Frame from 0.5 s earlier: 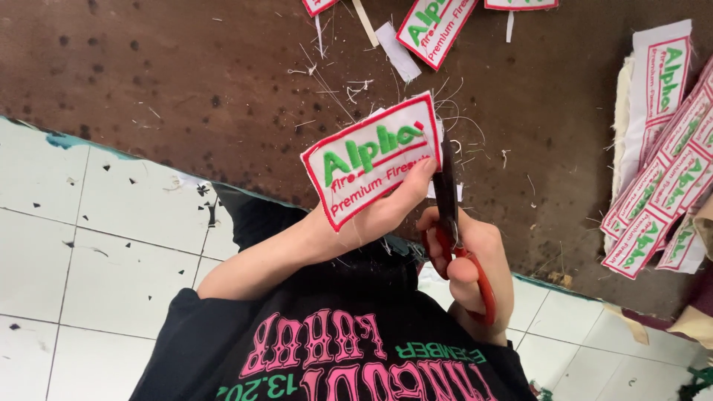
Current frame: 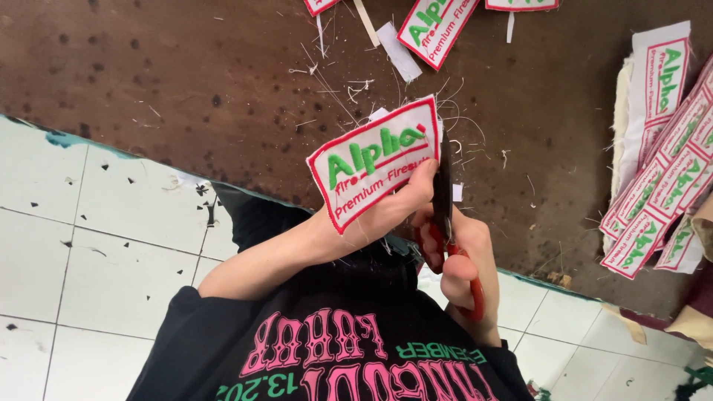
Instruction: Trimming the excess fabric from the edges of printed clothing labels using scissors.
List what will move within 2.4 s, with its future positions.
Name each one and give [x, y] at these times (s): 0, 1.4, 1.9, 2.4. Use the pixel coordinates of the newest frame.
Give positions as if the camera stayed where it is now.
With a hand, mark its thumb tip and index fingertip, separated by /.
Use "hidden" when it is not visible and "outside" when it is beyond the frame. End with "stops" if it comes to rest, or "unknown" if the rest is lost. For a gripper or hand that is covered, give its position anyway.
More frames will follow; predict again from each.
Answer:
white Alpha label with red border: [375, 163] [381, 165] [384, 173] [391, 183]
left hand: [432, 165]/[414, 186] [439, 165]/[437, 171] [434, 167]/[438, 170] [432, 168]/[443, 164]
right hand: [470, 284]/[413, 231] [471, 303]/[415, 249] [466, 297]/[415, 248] [466, 275]/[419, 251]

